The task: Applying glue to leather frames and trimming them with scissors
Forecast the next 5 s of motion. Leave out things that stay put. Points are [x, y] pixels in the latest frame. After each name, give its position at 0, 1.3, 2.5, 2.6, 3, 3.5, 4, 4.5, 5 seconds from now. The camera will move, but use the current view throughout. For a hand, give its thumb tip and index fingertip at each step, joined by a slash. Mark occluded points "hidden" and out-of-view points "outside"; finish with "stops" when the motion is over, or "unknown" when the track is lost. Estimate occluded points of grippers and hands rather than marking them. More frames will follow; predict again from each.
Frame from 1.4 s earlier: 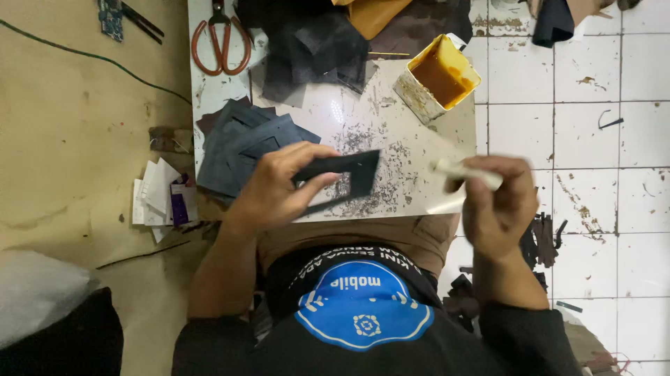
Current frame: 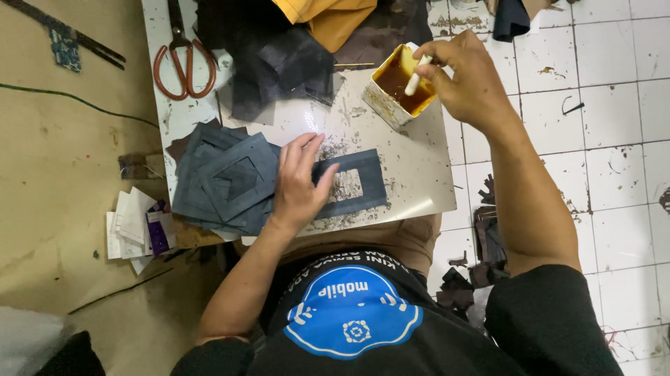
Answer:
white glue applicator stick: [418, 75] [461, 89] [322, 164] [323, 168] [322, 182] [321, 178] [319, 188] [320, 179] [321, 194]
left hand: [338, 165]/[323, 134] [303, 173]/[302, 159] [302, 173]/[301, 164] [302, 173]/[301, 164] [303, 173]/[302, 165] [301, 173]/[298, 164] [303, 173]/[300, 164] stops
right hand: [420, 70]/[415, 58] [475, 71]/[466, 73] [326, 155]/[324, 151] [326, 162]/[324, 157] [322, 179]/[324, 176] [325, 172]/[321, 170] [321, 184]/[319, 183] [324, 175]/[320, 173] [322, 194]/[320, 191]

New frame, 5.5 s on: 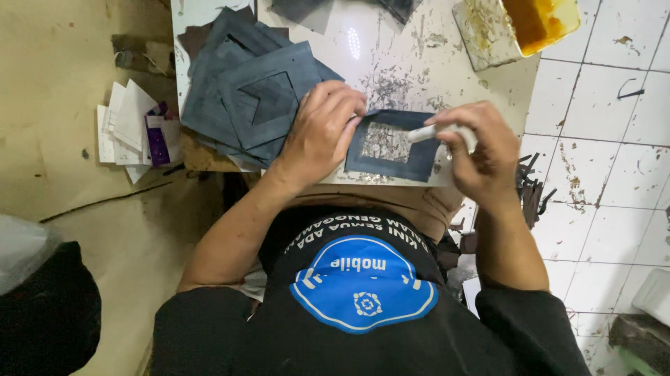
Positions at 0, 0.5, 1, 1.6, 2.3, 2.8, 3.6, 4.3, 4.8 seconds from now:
white glue applicator stick: [434, 132] outside [549, 1] [541, 99] [381, 97] [377, 100] [381, 126] [376, 109] [380, 151]
left hand: [358, 119]/[361, 117] [399, 88]/[419, 92] [357, 105]/[356, 87] [353, 109]/[352, 94] stops
right hand: [435, 130]/[436, 118] outside outside [549, 89]/[538, 77] [386, 87]/[385, 79] [380, 92]/[379, 85] [385, 121]/[379, 116] [378, 105]/[374, 97] [380, 149]/[375, 145]

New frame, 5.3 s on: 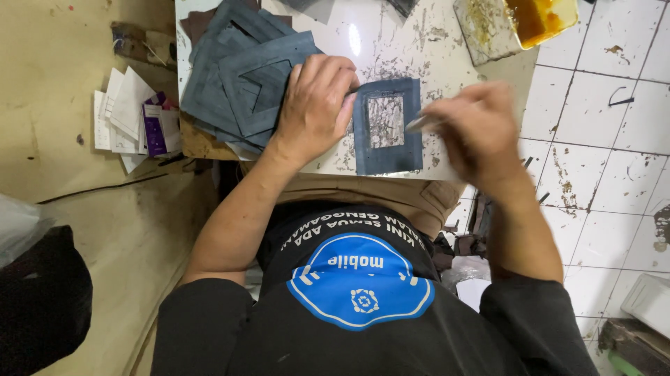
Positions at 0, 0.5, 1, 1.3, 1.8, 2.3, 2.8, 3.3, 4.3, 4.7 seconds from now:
blue-grey leather frame: [387, 126] [393, 140] [391, 123] [389, 124] [386, 125] [383, 125] [387, 124] [386, 125] [388, 126] [389, 133]
white glue applicator stick: [425, 122] outside outside [558, 22] [391, 105] [377, 97] [380, 129] [379, 128] [376, 150] [522, 53]
left hand: [354, 97]/[354, 85] [425, 100]/[433, 107] [354, 94]/[355, 74] [353, 107]/[351, 84] [351, 110]/[348, 90] [352, 110]/[349, 90] [352, 110]/[347, 90] [353, 109]/[347, 88] [353, 111]/[346, 93] [354, 112]/[350, 104]
right hand: [431, 120]/[428, 108] outside outside outside [398, 98]/[395, 87] [381, 92]/[378, 83] [377, 127]/[376, 119] [380, 126]/[377, 120] [381, 150]/[369, 142] [542, 43]/[540, 39]

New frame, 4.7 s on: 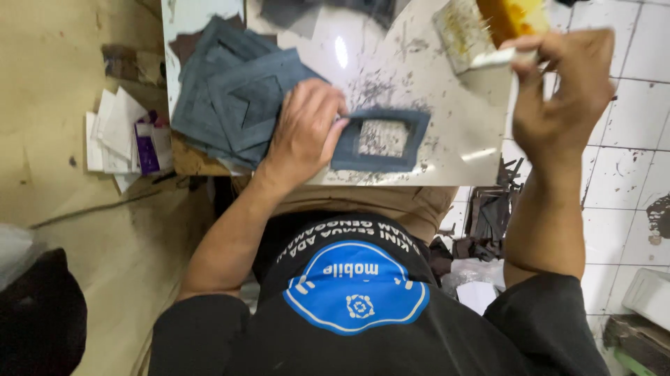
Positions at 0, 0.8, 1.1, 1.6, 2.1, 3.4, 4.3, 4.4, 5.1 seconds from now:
blue-grey leather frame: [380, 140] [375, 124] [374, 124] [374, 124] [374, 123] [375, 122] [377, 122] [377, 122] [394, 126]
white glue applicator stick: [502, 57] [519, 4] [535, 12] [420, 106] [367, 98] [368, 158] [367, 157] [370, 159] [443, 62]
left hand: [344, 120]/[340, 113] [359, 87]/[359, 54] [347, 93]/[343, 66] [345, 97]/[341, 70] [345, 99]/[341, 74] [347, 99]/[342, 79] [348, 99]/[343, 79] [347, 98]/[342, 80] [339, 115]/[335, 104]
right hand: [520, 48]/[518, 44] outside outside [431, 100]/[430, 89] [372, 92]/[367, 84] [374, 152]/[362, 151] [370, 159]/[361, 148] [369, 160]/[366, 148] [445, 94]/[435, 76]

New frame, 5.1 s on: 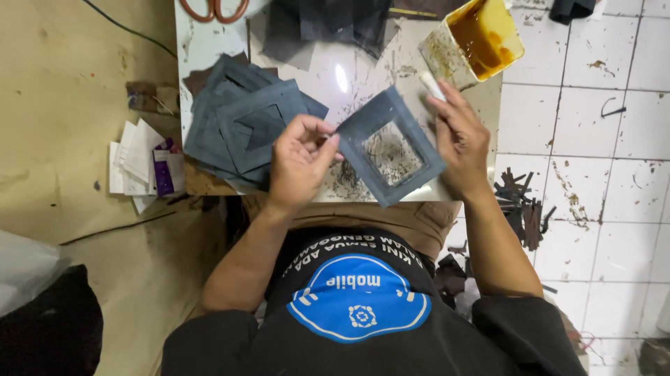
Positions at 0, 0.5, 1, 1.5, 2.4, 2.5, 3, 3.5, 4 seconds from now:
blue-grey leather frame: [389, 146] [369, 141] [377, 151] stops
white glue applicator stick: [432, 87] [418, 75] hidden hidden [427, 78] stops
clear plastic sheet: hidden hidden [341, 7] [352, 70] [386, 143] [383, 152] [384, 157] stops
left hand: [337, 138]/[332, 128] [324, 157]/[311, 153] [340, 170]/[323, 167] [315, 91]/[328, 74] [374, 137]/[371, 120] [365, 144]/[359, 135] [368, 165]/[365, 159] [366, 153]/[356, 157] [380, 170]/[377, 158]
right hand: [435, 116]/[424, 100] [419, 106]/[409, 86] [322, 30]/outside [354, 89]/[376, 28] [393, 171]/[415, 102] [405, 160]/[415, 117] [396, 173]/[397, 173] [406, 162]/[412, 171] [399, 156]/[402, 132]

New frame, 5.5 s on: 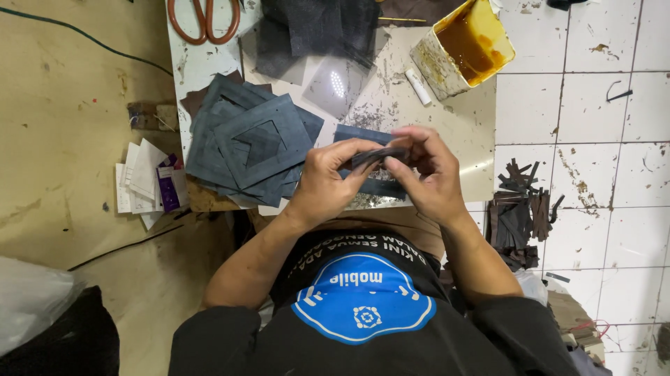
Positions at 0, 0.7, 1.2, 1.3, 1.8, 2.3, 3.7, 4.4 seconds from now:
clear plastic sheet: [379, 159] [382, 166] [385, 168] [385, 168] [386, 172] [388, 171] hidden hidden
left hand: [383, 159]/[390, 148] [375, 156]/[384, 151] [382, 162]/[385, 147] [381, 159]/[385, 148] [386, 165]/[387, 154] [382, 166]/[386, 153] [353, 238]/[363, 228] [339, 107]/[317, 66]
right hand: [390, 160]/[397, 131] [389, 159]/[387, 152] [404, 160]/[387, 160] [403, 164]/[388, 160] [389, 162]/[390, 150] [390, 159]/[388, 153] [399, 141]/[400, 131] [364, 83]/[367, 59]

